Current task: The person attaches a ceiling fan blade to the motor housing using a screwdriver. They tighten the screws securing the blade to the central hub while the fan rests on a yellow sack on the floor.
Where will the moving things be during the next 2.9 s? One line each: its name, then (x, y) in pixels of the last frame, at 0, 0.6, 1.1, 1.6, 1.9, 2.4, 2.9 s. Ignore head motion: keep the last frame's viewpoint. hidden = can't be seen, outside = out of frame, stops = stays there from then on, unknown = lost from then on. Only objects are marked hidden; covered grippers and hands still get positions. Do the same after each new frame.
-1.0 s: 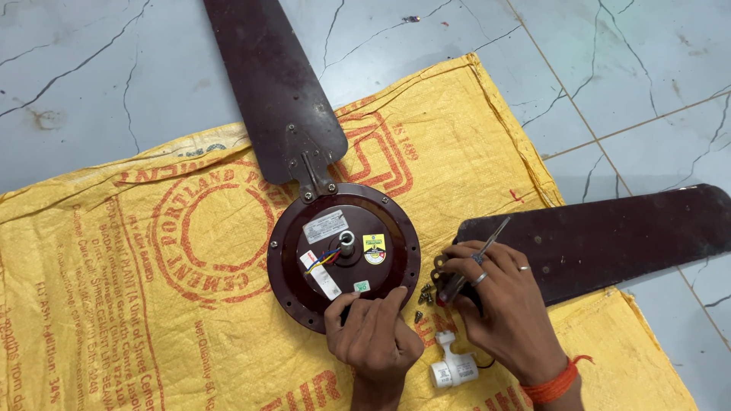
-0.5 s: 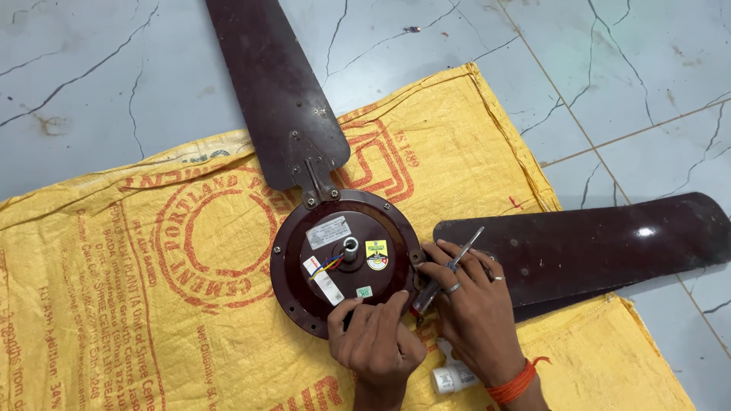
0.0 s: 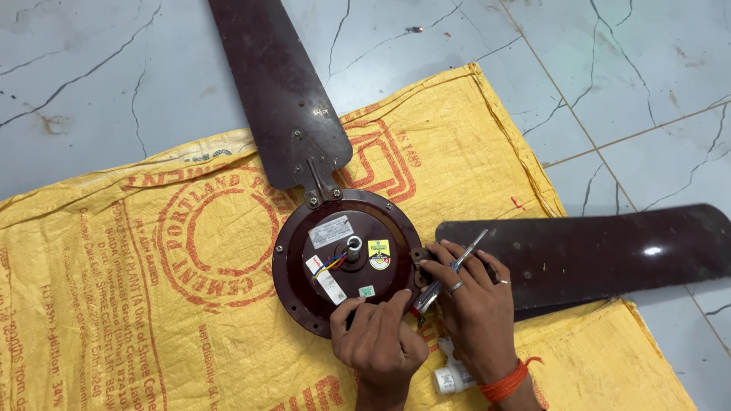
dark brown fan blade: (585, 258) (581, 259) (581, 262) (583, 273) stops

